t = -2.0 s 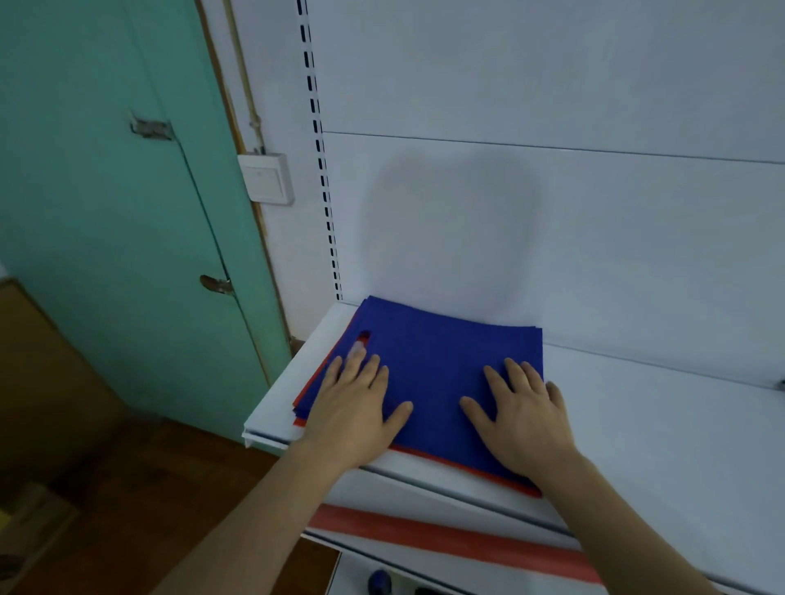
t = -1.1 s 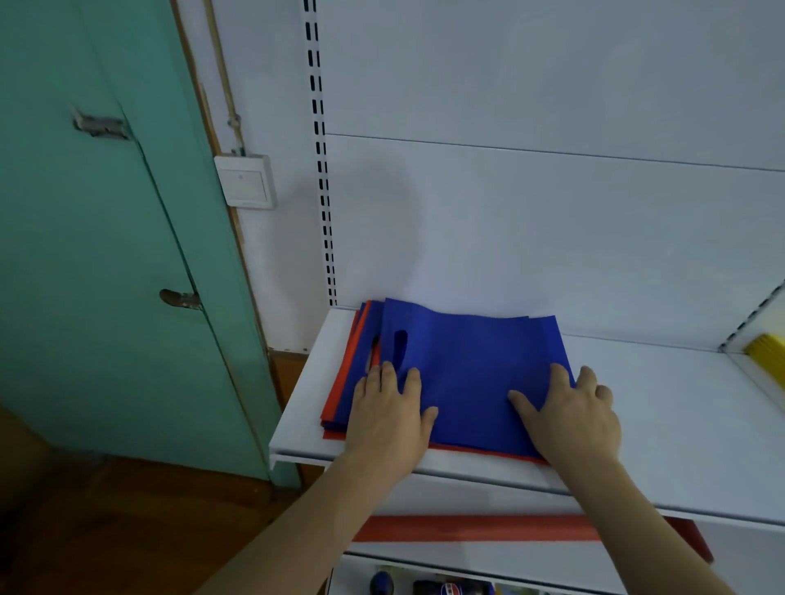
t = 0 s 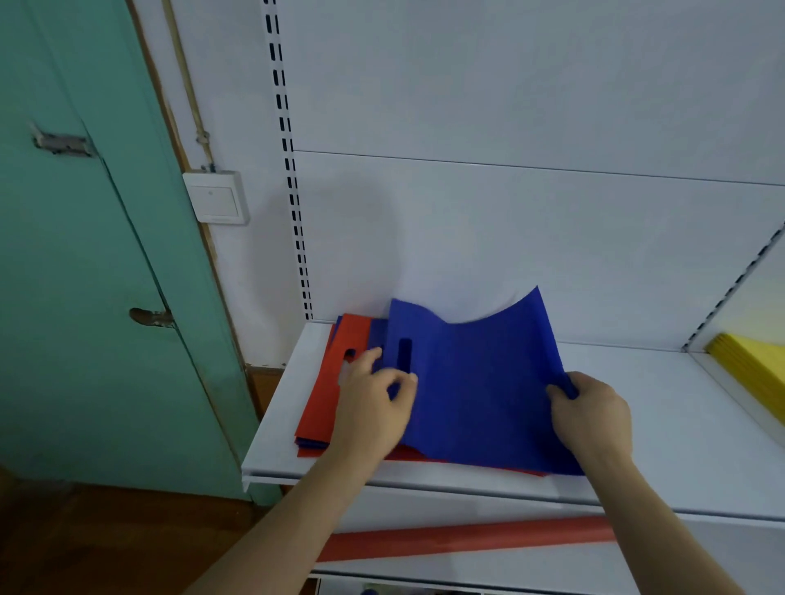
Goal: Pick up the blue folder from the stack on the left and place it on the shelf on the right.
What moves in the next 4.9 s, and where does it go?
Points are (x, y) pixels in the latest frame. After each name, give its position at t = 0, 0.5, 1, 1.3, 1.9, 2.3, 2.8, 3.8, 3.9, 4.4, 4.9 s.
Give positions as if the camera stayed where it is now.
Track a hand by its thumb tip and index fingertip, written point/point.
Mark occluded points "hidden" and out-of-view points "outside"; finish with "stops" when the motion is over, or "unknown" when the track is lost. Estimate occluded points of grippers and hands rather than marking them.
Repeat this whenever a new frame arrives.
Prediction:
blue bag-like folders with cut-out handle: (478, 386) (497, 346) (490, 317) (503, 326) (698, 409) outside outside outside outside outside outside
left hand: (411, 381)/(408, 380) (400, 339)/(396, 327) (384, 324)/(399, 318) (383, 327)/(399, 314) (531, 370)/(548, 341) outside outside outside outside outside outside
right hand: (560, 394)/(558, 406) (596, 364)/(605, 371) (585, 368)/(584, 360) (603, 383)/(633, 351) outside outside outside unknown

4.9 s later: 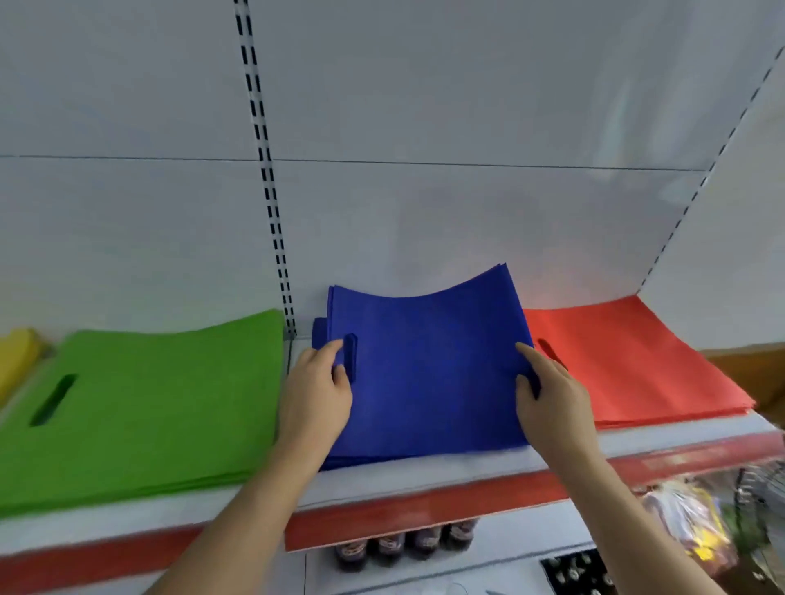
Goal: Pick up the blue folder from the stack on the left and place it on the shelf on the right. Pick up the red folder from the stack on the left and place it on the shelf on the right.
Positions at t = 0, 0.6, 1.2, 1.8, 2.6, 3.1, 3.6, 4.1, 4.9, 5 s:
left hand: (338, 367)/(338, 342) (340, 382)/(326, 373) (331, 377)/(311, 359) (81, 496)/(16, 465) outside unknown
right hand: (527, 382)/(521, 349) (475, 391)/(493, 371) (458, 386)/(475, 349) (208, 475)/(239, 401) outside outside outside outside outside outside

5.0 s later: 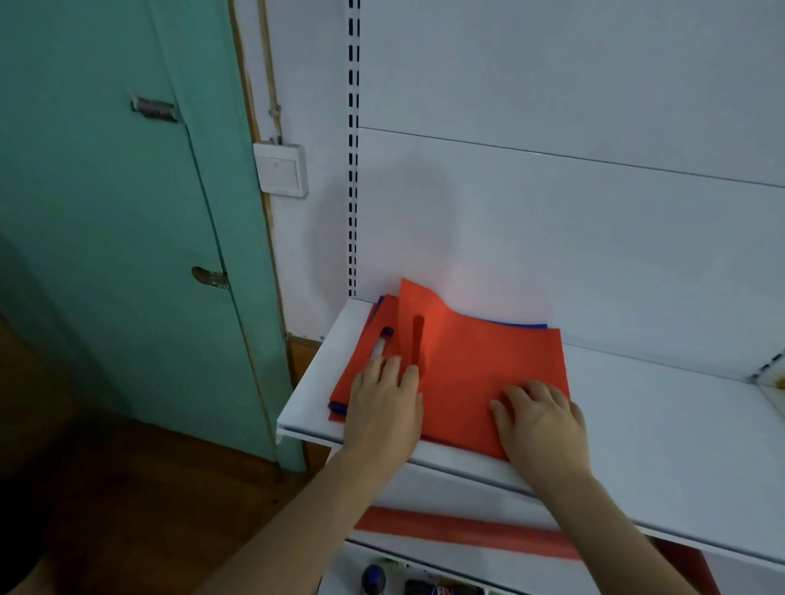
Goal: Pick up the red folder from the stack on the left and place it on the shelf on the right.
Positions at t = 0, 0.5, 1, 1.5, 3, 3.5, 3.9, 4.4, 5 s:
red bag-like folders with cut-out handle: (472, 374) (482, 375) (497, 380) (493, 375) (707, 403) outside hidden hidden hidden
left hand: (421, 393)/(416, 368) (424, 400)/(420, 358) (435, 363)/(427, 344) (408, 367)/(416, 332) (533, 342)/(557, 329) outside outside outside unknown
right hand: (496, 404)/(507, 401) (515, 402)/(557, 408) (573, 405)/(569, 404) (590, 396)/(584, 392) outside unknown

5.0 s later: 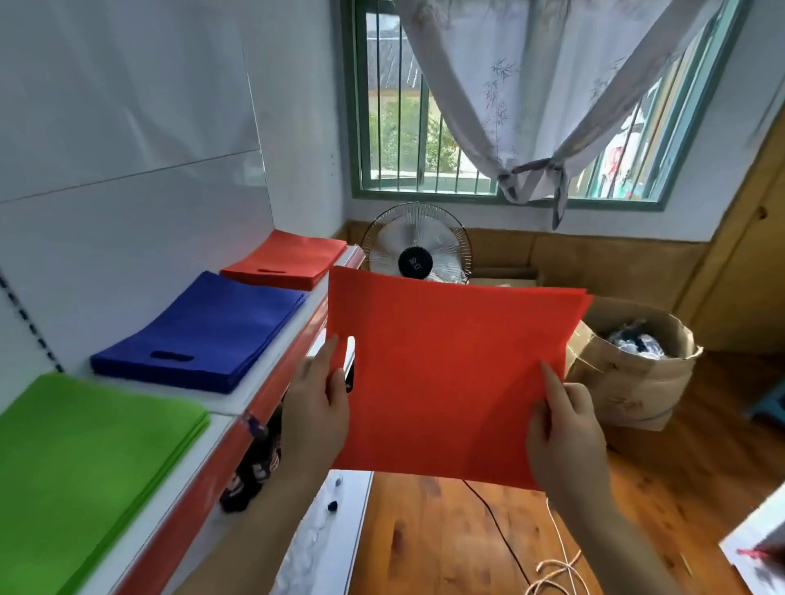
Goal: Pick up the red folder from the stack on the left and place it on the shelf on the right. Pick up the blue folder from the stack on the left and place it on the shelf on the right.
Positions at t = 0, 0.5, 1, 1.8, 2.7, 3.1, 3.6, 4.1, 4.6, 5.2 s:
red bag-like folders with cut-out handle: (448, 378) (412, 279) (365, 236) (305, 241) (306, 247) (314, 242) (314, 242) hidden hidden hidden
left hand: (337, 373)/(333, 337) (338, 286)/(332, 264) (305, 252)/(297, 235) (262, 276)/(250, 272) (276, 279)/(253, 292) (273, 272)/(248, 278) (281, 299)/(244, 308) (284, 450)/(236, 508) outside unknown
right hand: (540, 414)/(547, 368) (474, 301)/(473, 273) (415, 252)/(410, 229) (317, 239)/(306, 231) (309, 255)/(310, 255) (306, 250)/(301, 245) (302, 276)/(272, 267) (286, 392)/(227, 396) outside unknown

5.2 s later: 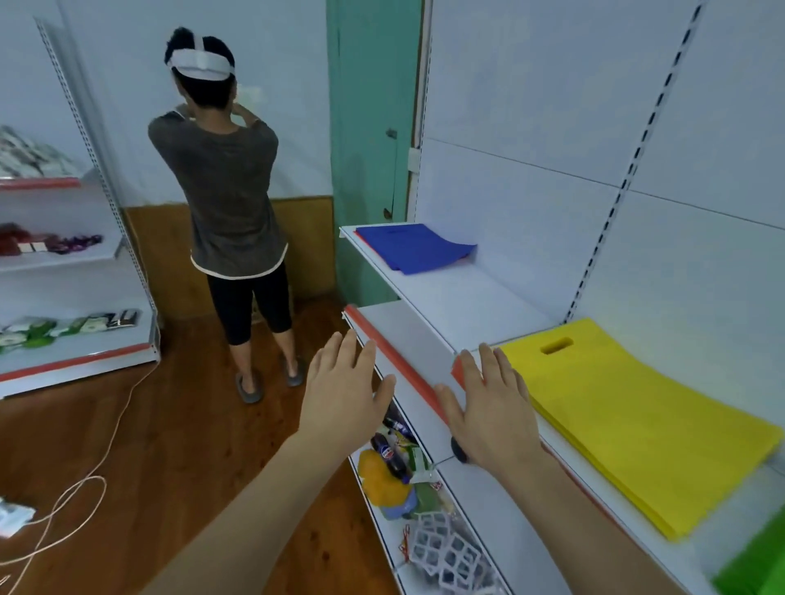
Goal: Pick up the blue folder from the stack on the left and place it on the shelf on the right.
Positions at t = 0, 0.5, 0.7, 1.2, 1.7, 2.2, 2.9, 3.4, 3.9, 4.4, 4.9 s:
blue bag-like folders with cut-out handle: (415, 247) (415, 247) (415, 247) (415, 247) (415, 247) (415, 247) (408, 251) (415, 253) (419, 239) (425, 217) (423, 224)
left hand: (390, 372)/(371, 337) (370, 296)/(361, 276) (365, 274)/(358, 259) (364, 246)/(363, 235) (384, 243)/(384, 238) (385, 244)/(391, 239) (385, 245)/(394, 237) (388, 239)/(395, 237) (394, 227)/(400, 214) (397, 204)/(403, 200) (401, 207)/(408, 193)
right hand: (442, 387)/(467, 360) (408, 296)/(431, 284) (399, 276)/(421, 267) (394, 256)/(419, 252) (403, 256)/(429, 258) (404, 261)/(429, 264) (409, 266)/(432, 274) (431, 276)/(455, 281) (444, 266)/(438, 268) (438, 255)/(438, 248) (438, 260)/(443, 247)

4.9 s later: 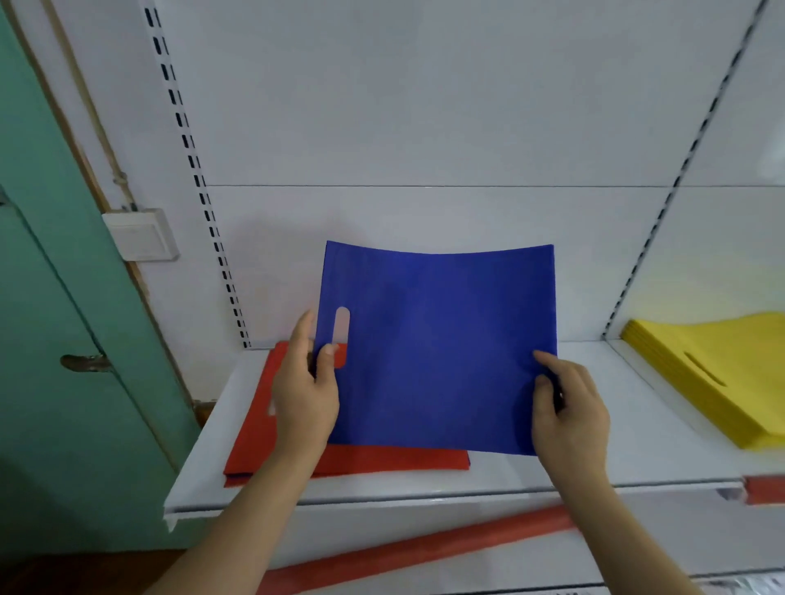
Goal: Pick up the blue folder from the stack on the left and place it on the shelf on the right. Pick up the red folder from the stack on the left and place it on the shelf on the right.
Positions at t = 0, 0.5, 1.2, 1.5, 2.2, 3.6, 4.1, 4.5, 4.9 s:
blue bag-like folders with cut-out handle: (439, 350) (613, 422) outside outside outside outside outside outside outside
left hand: (330, 348)/(315, 314) (470, 383)/(485, 361) outside outside outside outside outside outside outside
right hand: (547, 387)/(536, 362) (759, 556)/outside outside outside outside outside outside outside outside

